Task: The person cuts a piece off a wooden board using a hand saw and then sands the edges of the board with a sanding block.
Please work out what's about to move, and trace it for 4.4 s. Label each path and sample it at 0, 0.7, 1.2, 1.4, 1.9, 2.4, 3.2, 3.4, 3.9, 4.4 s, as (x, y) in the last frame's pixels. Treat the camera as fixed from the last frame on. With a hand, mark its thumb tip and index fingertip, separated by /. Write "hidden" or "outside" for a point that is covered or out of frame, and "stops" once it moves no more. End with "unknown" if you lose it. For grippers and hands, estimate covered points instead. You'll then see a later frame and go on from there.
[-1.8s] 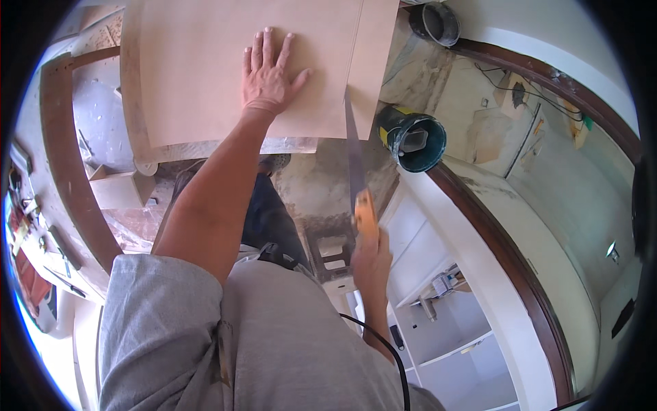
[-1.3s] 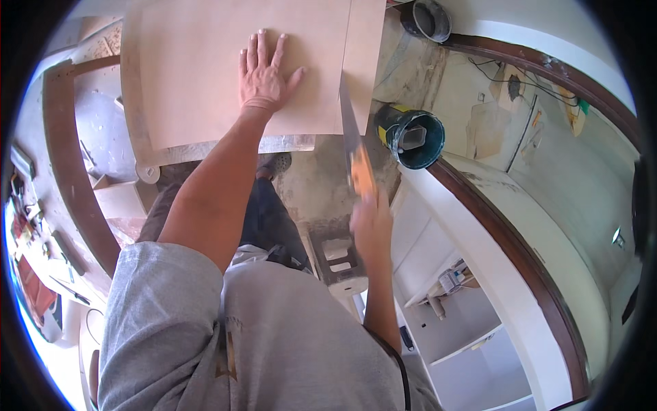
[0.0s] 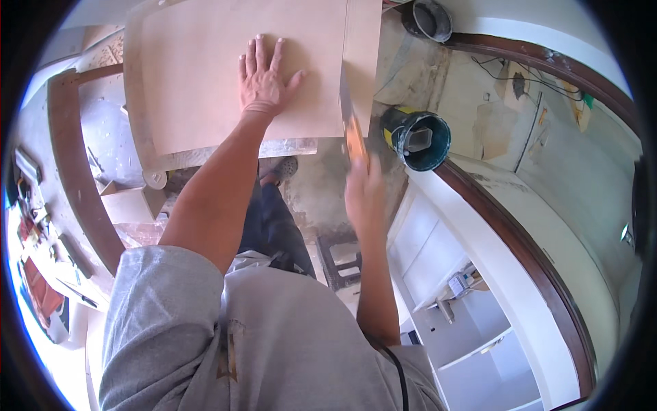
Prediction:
hand saw with orange handle: (352, 120) (351, 127) (347, 76) (352, 132) (345, 66) (350, 161) (347, 82) (347, 87) (348, 82) (356, 203)
right hand: (360, 161)/(358, 161) (360, 170)/(360, 165) (348, 93)/(350, 96) (362, 173)/(360, 174) (350, 79)/(351, 86) (351, 202)/(359, 190) (354, 114)/(353, 111) (353, 115)/(351, 116) (354, 114)/(353, 111) (360, 245)/(360, 236)

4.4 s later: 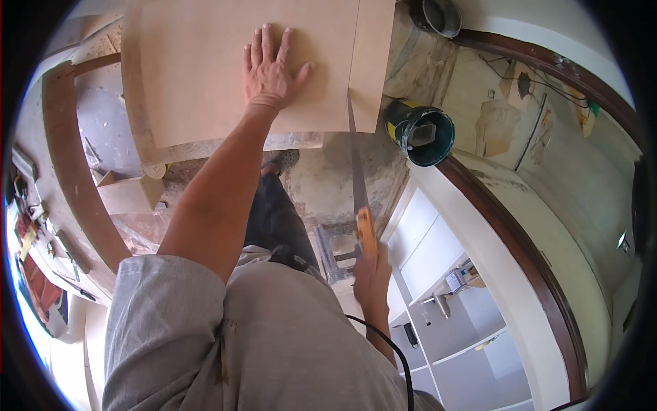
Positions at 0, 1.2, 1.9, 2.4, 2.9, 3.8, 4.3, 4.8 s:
hand saw with orange handle: (361, 200) (361, 149) (359, 152) (355, 91) (355, 114) (356, 75) (354, 117) (361, 203)
right hand: (364, 243)/(364, 233) (368, 198)/(365, 194) (366, 199)/(364, 194) (357, 123)/(355, 121) (362, 155)/(360, 150) (360, 91)/(358, 94) (360, 158)/(356, 153) (365, 246)/(364, 236)

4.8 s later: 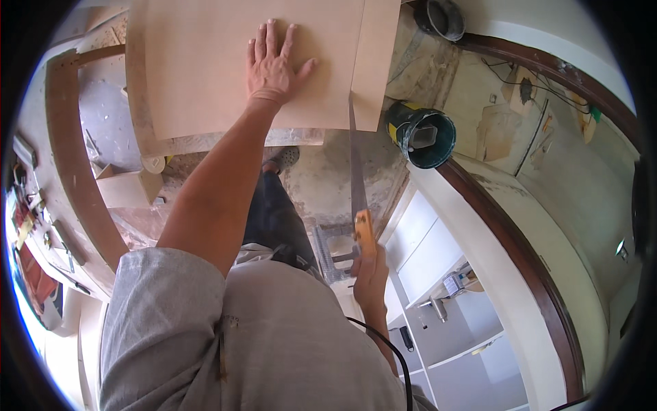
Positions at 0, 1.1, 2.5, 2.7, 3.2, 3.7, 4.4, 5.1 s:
hand saw with orange handle: (360, 201) (359, 82) (359, 93) (358, 204) (359, 97) (358, 83) stops
right hand: (363, 245)/(363, 235) (366, 111)/(360, 110) (365, 122)/(364, 121) (363, 250)/(362, 240) (364, 132)/(362, 130) (362, 111)/(358, 112) stops

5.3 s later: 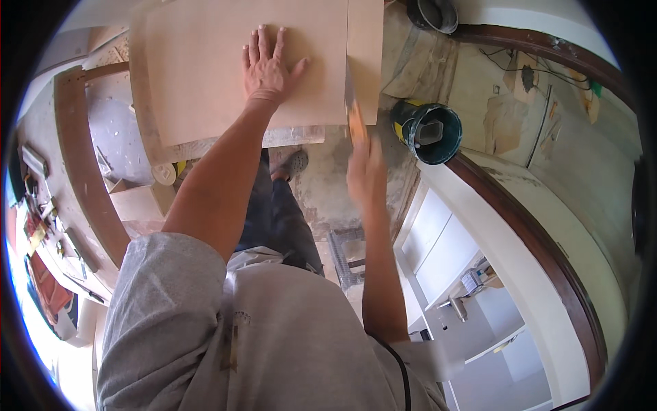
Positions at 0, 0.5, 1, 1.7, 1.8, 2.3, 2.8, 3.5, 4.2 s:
hand saw with orange handle: (353, 105) (350, 70) (366, 188) (363, 186) (353, 91) (361, 213) (357, 143) (354, 130) (357, 147)
right hand: (362, 141)/(361, 140) (354, 91)/(352, 95) (373, 226)/(373, 218) (367, 223)/(368, 215) (358, 129)/(358, 129) (364, 244)/(365, 231) (363, 185)/(363, 178) (359, 168)/(360, 165) (362, 190)/(360, 187)

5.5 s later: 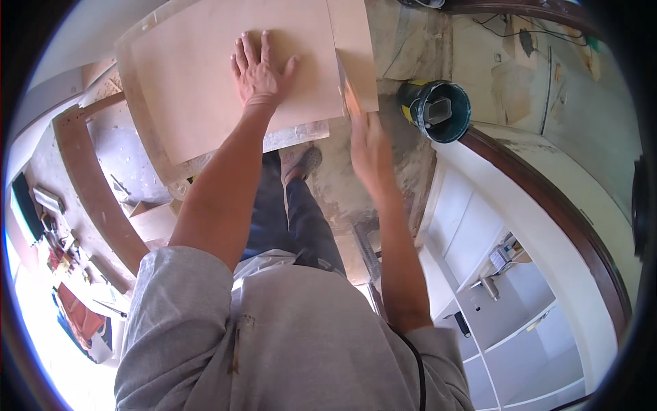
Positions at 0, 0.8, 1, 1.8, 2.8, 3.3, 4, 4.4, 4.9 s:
hand saw with orange handle: (348, 90) (362, 142) (374, 195) (356, 121) (351, 104) (345, 80) (341, 74) (375, 213) (355, 118)
right hand: (354, 123)/(360, 121) (374, 184)/(375, 173) (384, 234)/(385, 222) (366, 154)/(368, 151) (361, 140)/(361, 135) (351, 102)/(353, 103) (345, 93)/(349, 95) (385, 253)/(385, 241) (368, 155)/(365, 154)

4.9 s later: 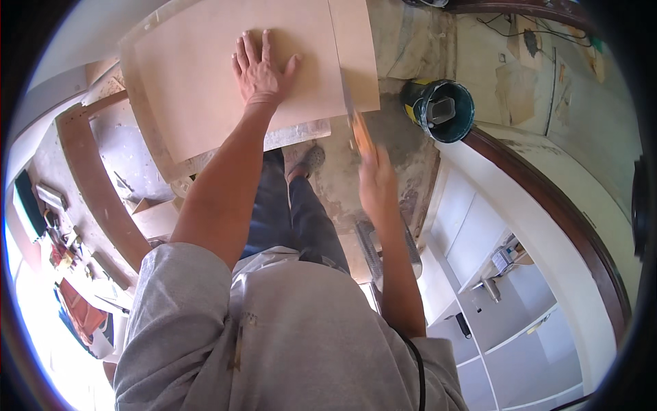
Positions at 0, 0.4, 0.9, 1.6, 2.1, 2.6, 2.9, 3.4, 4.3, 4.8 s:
hand saw with orange handle: (356, 117) (354, 105) (377, 213) (379, 214) (363, 140) (351, 91) (377, 209) (344, 81) (342, 90) (342, 90)
right hand: (369, 154)/(367, 153) (363, 138)/(364, 134) (386, 255)/(389, 238) (385, 249)/(382, 240) (376, 175)/(375, 171) (359, 127)/(360, 125) (387, 249)/(386, 238) (352, 95)/(354, 97) (297, 254)/(295, 252) (363, 221)/(362, 218)

